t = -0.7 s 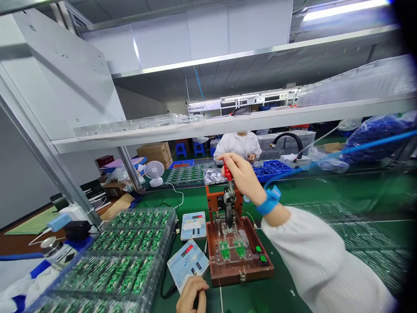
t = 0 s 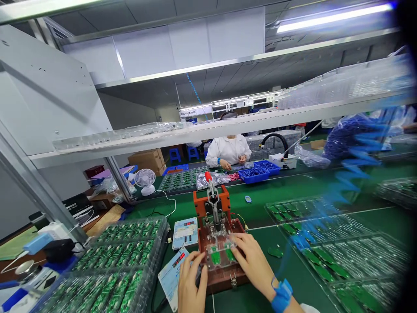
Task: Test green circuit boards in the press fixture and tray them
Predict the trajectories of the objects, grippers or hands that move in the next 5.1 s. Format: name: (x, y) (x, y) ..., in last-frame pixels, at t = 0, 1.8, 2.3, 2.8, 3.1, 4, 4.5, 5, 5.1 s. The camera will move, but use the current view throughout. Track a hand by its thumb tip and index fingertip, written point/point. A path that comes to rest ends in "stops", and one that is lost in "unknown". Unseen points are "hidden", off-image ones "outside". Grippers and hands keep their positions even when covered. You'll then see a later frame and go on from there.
green oval circuit board: (216, 257) (317, 227) (306, 220) hidden hidden hidden hidden hidden hidden
green oval circuit board: (230, 254) (319, 233) (312, 229) hidden hidden hidden hidden hidden hidden
green oval circuit board: (254, 309) (254, 309) (254, 309) (254, 309) (254, 309) (256, 305) (242, 260) (233, 254) (233, 255)
right hand: (235, 246)/(229, 240) (314, 224)/(316, 224) (305, 216)/(308, 216) outside outside outside/(249, 294) (241, 266)/(237, 255) (233, 261)/(229, 251) (233, 260)/(230, 252)

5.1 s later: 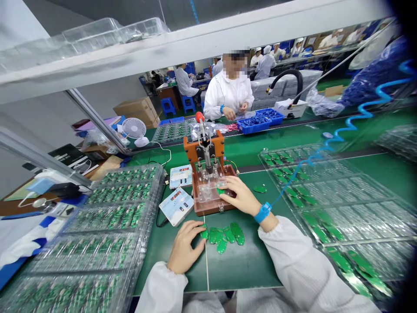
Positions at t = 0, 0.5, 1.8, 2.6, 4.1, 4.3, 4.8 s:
red-handled press lever: (199, 116) (199, 116) (199, 116) hidden (209, 161) stops
green oval circuit board: (204, 235) (206, 195) stops
left hand: (202, 237)/(206, 231) (204, 198)/(207, 193) (214, 218)/(221, 215) (215, 221)/(221, 222) (219, 220)/(222, 222) (200, 205)/(200, 202) (185, 209)/(183, 181)

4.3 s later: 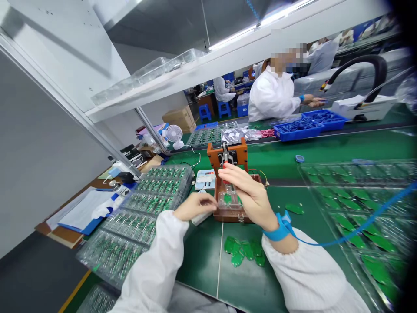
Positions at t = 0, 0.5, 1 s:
left hand: (219, 209)/(219, 206) (207, 210)/(208, 184) (203, 209)/(204, 182)

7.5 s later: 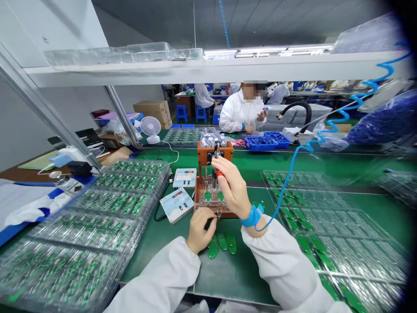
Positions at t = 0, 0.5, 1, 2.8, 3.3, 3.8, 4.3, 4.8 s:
red-handled press lever: (219, 171) (227, 165) (216, 122) (217, 127) stops
green oval circuit board: (220, 196) (220, 196) (220, 196) (326, 219) (318, 221) hidden hidden hidden
green oval circuit board: (208, 196) (208, 196) (208, 196) (334, 217) (325, 215) hidden hidden hidden
right hand: (218, 177)/(210, 164) (221, 167)/(213, 158) (213, 109)/(208, 119) (326, 215)/(325, 214) (314, 212)/(316, 212) (294, 215)/(289, 209) (234, 247)/(229, 237) (231, 244)/(226, 228)

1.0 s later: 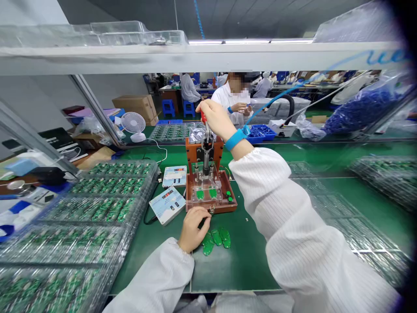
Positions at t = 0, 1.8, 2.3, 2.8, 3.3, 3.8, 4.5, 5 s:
green oval circuit board: (213, 192) (310, 204) (303, 207) hidden hidden hidden hidden hidden
green oval circuit board: (200, 194) (317, 202) (309, 200) hidden hidden hidden hidden hidden
green oval circuit board: (200, 237) (200, 237) (200, 237) (200, 237) (200, 238) (200, 238) (199, 195) (201, 194)
green oval circuit board: (225, 237) (225, 237) (225, 237) (225, 237) (225, 236) (225, 234) (215, 193) (216, 193)
right hand: (200, 102)/(195, 113) (310, 200)/(309, 200) (300, 199)/(301, 198) (282, 203)/(278, 199) (229, 241)/(224, 232) (226, 238)/(219, 223) (214, 198)/(211, 189) (213, 197)/(211, 191)

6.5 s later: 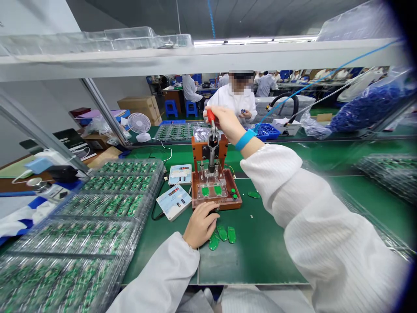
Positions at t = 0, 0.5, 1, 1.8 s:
red-handled press lever: (211, 115) (216, 147) (218, 156) (216, 160)
left hand: (214, 218)/(221, 217) (213, 217)/(220, 218) (213, 218)/(221, 218) (190, 187)/(191, 187)
right hand: (209, 96)/(203, 110) (221, 151)/(208, 134) (222, 169)/(212, 159) (218, 177)/(213, 164)

